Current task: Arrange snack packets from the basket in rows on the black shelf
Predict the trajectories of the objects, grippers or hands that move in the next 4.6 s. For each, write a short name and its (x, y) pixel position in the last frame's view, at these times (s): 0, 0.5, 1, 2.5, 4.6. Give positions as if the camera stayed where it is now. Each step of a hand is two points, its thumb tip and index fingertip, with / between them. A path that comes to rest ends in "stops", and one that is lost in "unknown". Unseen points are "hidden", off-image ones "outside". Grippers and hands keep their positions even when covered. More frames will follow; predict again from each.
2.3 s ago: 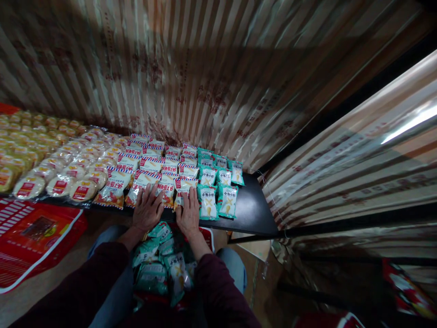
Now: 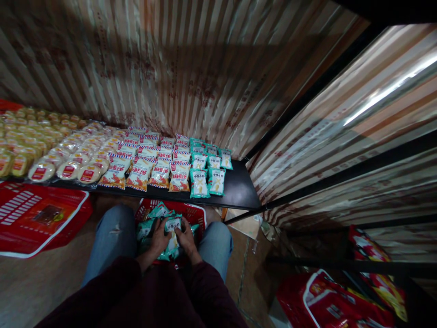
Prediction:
teal and white snack packet bunch: (173, 233) (176, 233) (176, 233) (171, 223) (163, 233)
left hand: (168, 233)/(168, 218) (173, 227)/(170, 214) (175, 223)/(168, 209) (167, 218)/(164, 215) unknown
right hand: (175, 227)/(178, 216) (179, 226)/(182, 216) (184, 222)/(185, 216) (171, 228)/(175, 218) (174, 235)/(171, 231)

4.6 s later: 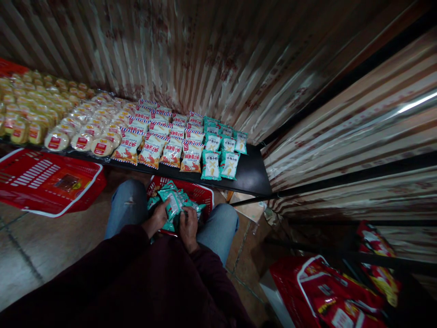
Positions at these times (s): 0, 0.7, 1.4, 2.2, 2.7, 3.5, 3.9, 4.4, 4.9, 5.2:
teal and white snack packet bunch: (173, 210) (174, 206) (183, 206) (187, 203) (201, 204) (212, 194) (213, 180) (214, 175) stops
right hand: (184, 213)/(182, 209) (184, 215)/(182, 209) (179, 215)/(187, 203) (188, 212)/(192, 204) (204, 208)/(201, 204) (216, 197)/(213, 194) (217, 184)/(217, 179) (218, 178)/(219, 172) stops

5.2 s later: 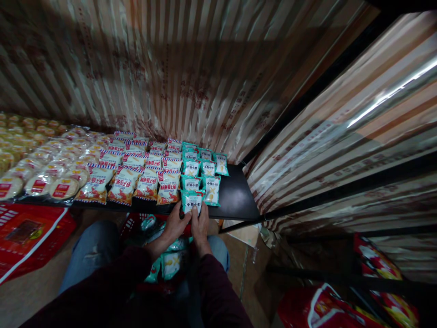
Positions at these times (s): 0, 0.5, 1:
teal and white snack packet bunch: (193, 205) (193, 204) (215, 206)
left hand: (192, 213)/(187, 200) (190, 210)/(187, 199) (212, 213)/(206, 202)
right hand: (196, 208)/(199, 199) (197, 208)/(200, 199) (219, 210)/(217, 209)

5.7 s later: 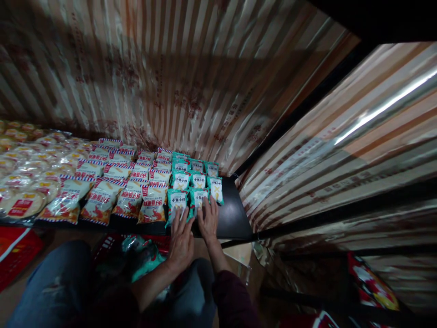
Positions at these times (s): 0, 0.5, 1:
left hand: (188, 233)/(195, 218) (177, 230)/(185, 216) (174, 228)/(186, 215)

